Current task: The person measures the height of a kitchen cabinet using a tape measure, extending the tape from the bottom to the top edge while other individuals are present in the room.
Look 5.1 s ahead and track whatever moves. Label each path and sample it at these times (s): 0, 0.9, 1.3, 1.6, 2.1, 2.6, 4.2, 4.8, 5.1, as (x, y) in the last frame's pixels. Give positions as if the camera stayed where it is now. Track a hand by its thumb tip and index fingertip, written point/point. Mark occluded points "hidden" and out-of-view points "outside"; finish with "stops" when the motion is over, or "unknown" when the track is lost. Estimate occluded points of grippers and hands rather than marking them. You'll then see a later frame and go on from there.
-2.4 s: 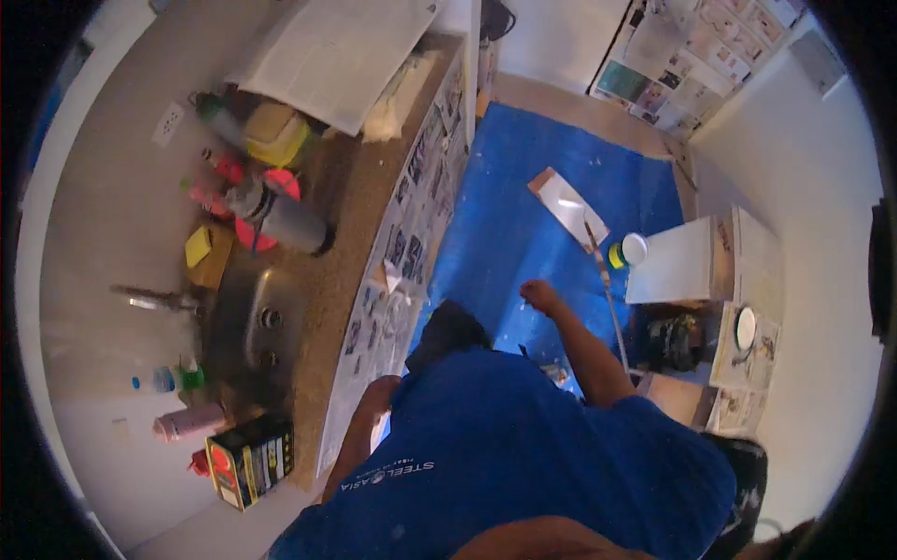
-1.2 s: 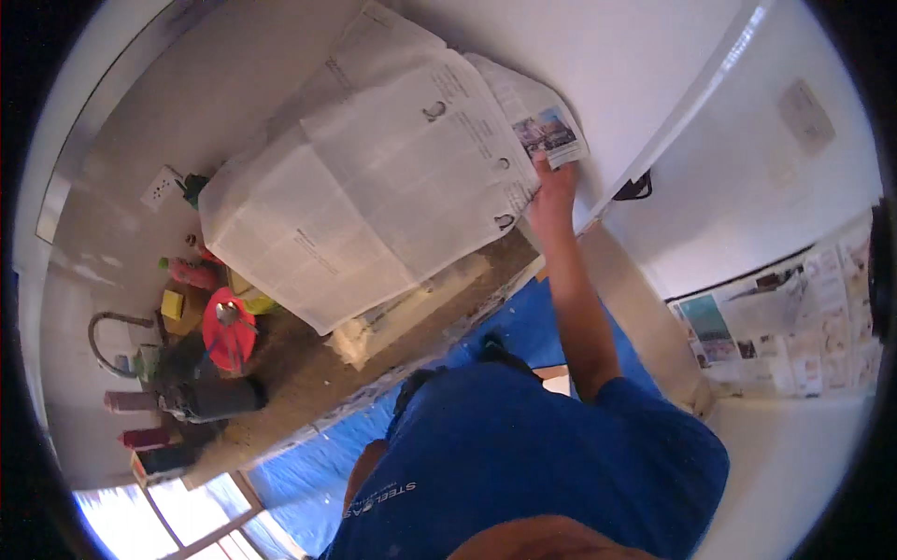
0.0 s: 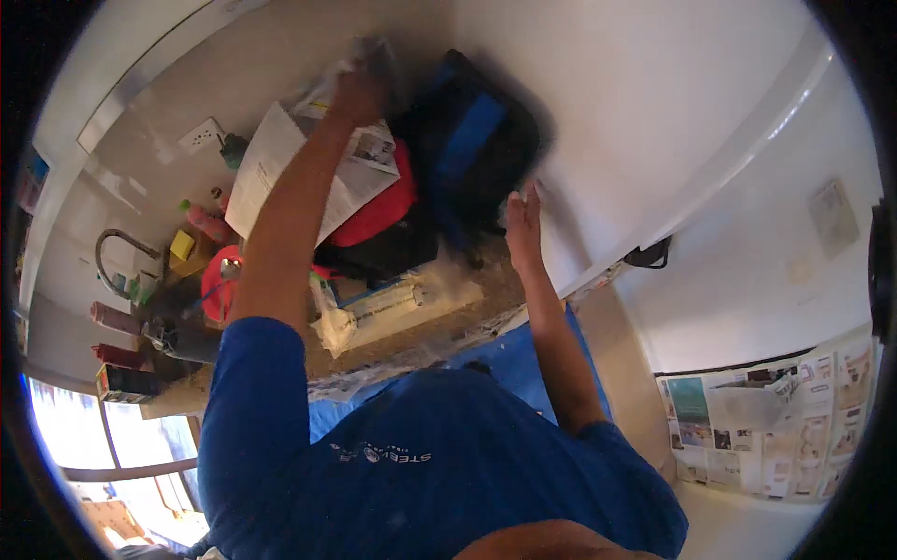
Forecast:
black and blue backpack: (472, 147) (466, 153) (465, 150) (469, 149) (467, 145) (488, 129) (476, 159) (456, 165) (473, 144)
left hand: (380, 100)/(378, 80) (439, 55)/(441, 63) (451, 50)/(456, 60) (449, 51)/(444, 55) (451, 48)/(444, 40) (436, 55)/(431, 54) (532, 208)/(536, 197) (435, 221)/(444, 204) (454, 251)/(465, 223)
right hand: (511, 198)/(521, 185) (497, 200)/(502, 195) (494, 202)/(497, 200) (496, 206)/(501, 204) (476, 61)/(468, 44) (460, 50)/(453, 45) (475, 64)/(475, 54) (458, 84)/(461, 65) (463, 116)/(462, 107)

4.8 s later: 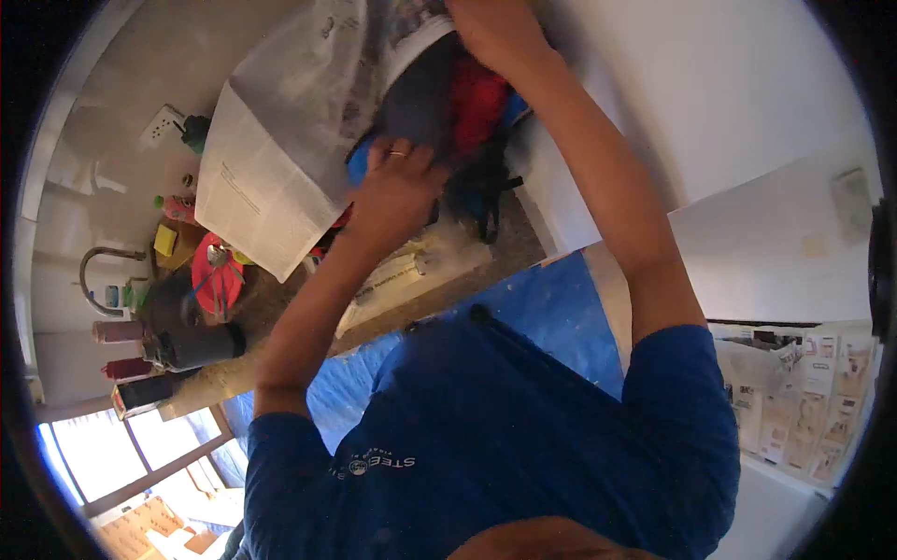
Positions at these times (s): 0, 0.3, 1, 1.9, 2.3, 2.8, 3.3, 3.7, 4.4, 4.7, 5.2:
black and blue backpack: (455, 126) (467, 89) (458, 131) stops
yellow tape measure: hidden hidden hidden hidden hidden hidden hidden (306, 287) (306, 363) (304, 339) (285, 338)
left hand: (434, 189)/(442, 168) (460, 229)/(472, 197) (365, 337)/(357, 331) (417, 346)/(407, 351) (423, 350)/(415, 350) (417, 341)/(405, 338) (400, 340)/(393, 336) (295, 376)/(295, 325) (289, 362)/(296, 330) (324, 344)/(287, 307) (306, 359)/(251, 344)
right hand: (448, 20)/outside (456, 55)/(453, 43) (323, 117)/(306, 103) (299, 93)/(281, 83) (374, 45)/(359, 27) (386, 35)/(377, 14) (420, 25)/(408, 3) (332, 323)/(279, 241) (311, 366)/(291, 344) (315, 334)/(313, 323) (304, 317)/(301, 305)

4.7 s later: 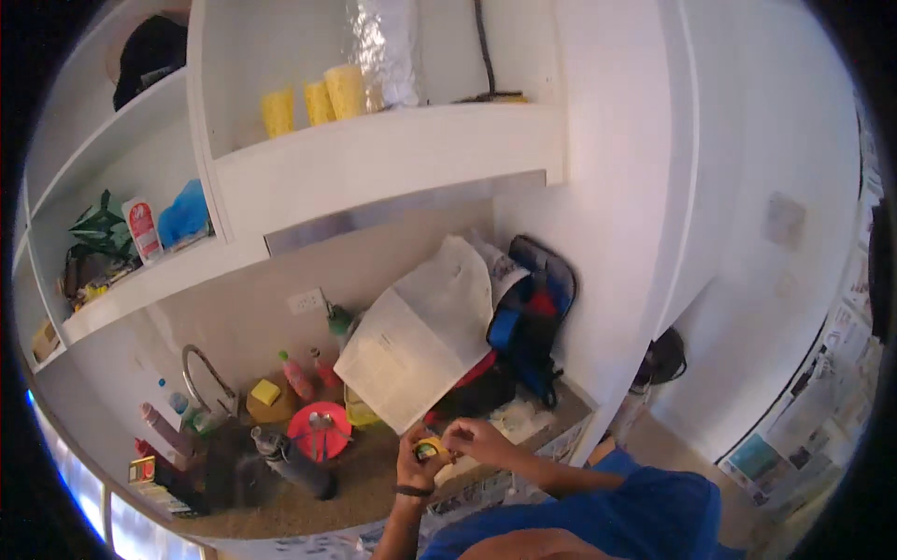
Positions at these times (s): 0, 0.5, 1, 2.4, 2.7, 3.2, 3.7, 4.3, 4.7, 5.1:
yellow tape measure: (430, 451) (432, 426) (430, 450) (425, 478) (423, 496) (426, 516) (423, 522) (455, 505) (502, 468) (538, 456)
left hand: (447, 454)/(420, 427) (446, 440)/(424, 406) (444, 461)/(410, 421) (440, 480)/(425, 455) (441, 502)/(437, 488) (436, 510)/(443, 517) (421, 509)/(434, 517) (454, 489)/(466, 498) (498, 453)/(506, 465) (535, 438)/(543, 450)
right hand: (443, 443)/(439, 441) (448, 414)/(443, 413) (438, 442)/(434, 439) (440, 438)/(443, 437) (455, 382)/(460, 382) (490, 302)/(483, 307) (478, 354)/(468, 344) (525, 371)/(517, 368) (500, 426)/(483, 415) (531, 411)/(522, 417)

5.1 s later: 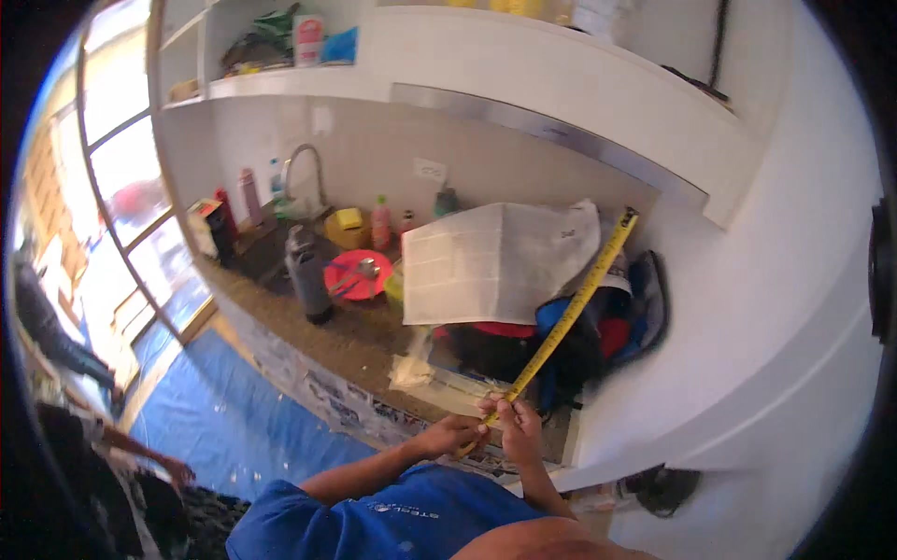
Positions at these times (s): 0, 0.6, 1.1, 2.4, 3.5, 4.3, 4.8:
yellow tape measure: (467, 442) (431, 460) (381, 448) (383, 441) (379, 435) (365, 428) (369, 430)
left hand: (484, 427)/(480, 444) (446, 443)/(449, 456) (410, 442)/(410, 454) (401, 443)/(402, 456) (387, 422)/(389, 440) (371, 415)/(377, 430) (376, 413)/(382, 427)
right hand: (501, 402)/(492, 399) (481, 391)/(466, 396) (557, 326)/(542, 316) (477, 382)/(439, 369) (562, 217)/(564, 202) (581, 108)/(572, 89) (583, 109)/(576, 92)

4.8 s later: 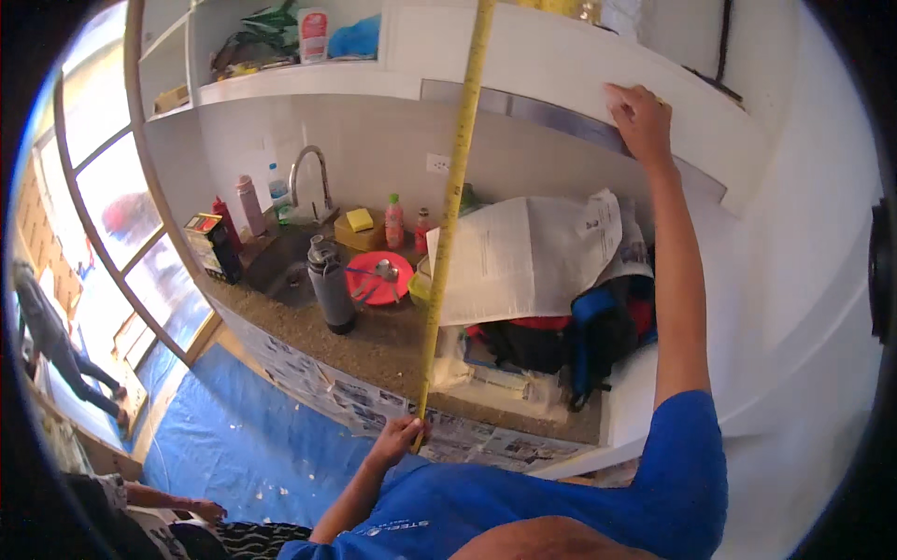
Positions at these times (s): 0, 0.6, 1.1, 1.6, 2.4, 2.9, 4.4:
yellow tape measure: (413, 438) (407, 394) (433, 312) (435, 226) (425, 128) (415, 162) (411, 157)
left hand: (419, 420)/(426, 434) (410, 368)/(421, 382) (439, 279)/(449, 295) (443, 185)/(451, 201) (433, 91)/(441, 109) (426, 120)/(435, 140) (419, 121)/(428, 139)
right hand: (613, 106)/(605, 89) (612, 108)/(606, 94) (605, 105)/(599, 90) (600, 104)/(595, 87) (570, 62)/(571, 52) outside outside

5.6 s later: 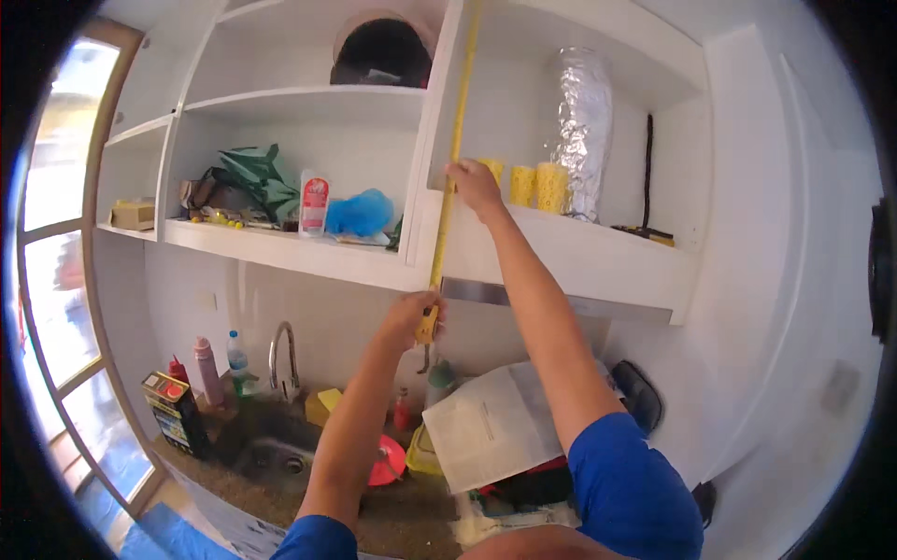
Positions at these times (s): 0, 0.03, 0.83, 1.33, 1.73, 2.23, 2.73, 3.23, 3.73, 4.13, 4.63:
yellow tape measure: (428, 323) (426, 322) (423, 389) (413, 387) (415, 388) (419, 388) (422, 380) (415, 381) (413, 378) (409, 374) (417, 347)
left hand: (434, 289)/(441, 306) (434, 287)/(441, 305) (427, 359)/(432, 373) (413, 358)/(421, 369) (417, 355)/(426, 367) (419, 354)/(428, 368) (421, 354)/(429, 366) (418, 348)/(426, 365) (419, 346)/(427, 362) (413, 340)/(421, 355) (422, 311)/(428, 328)

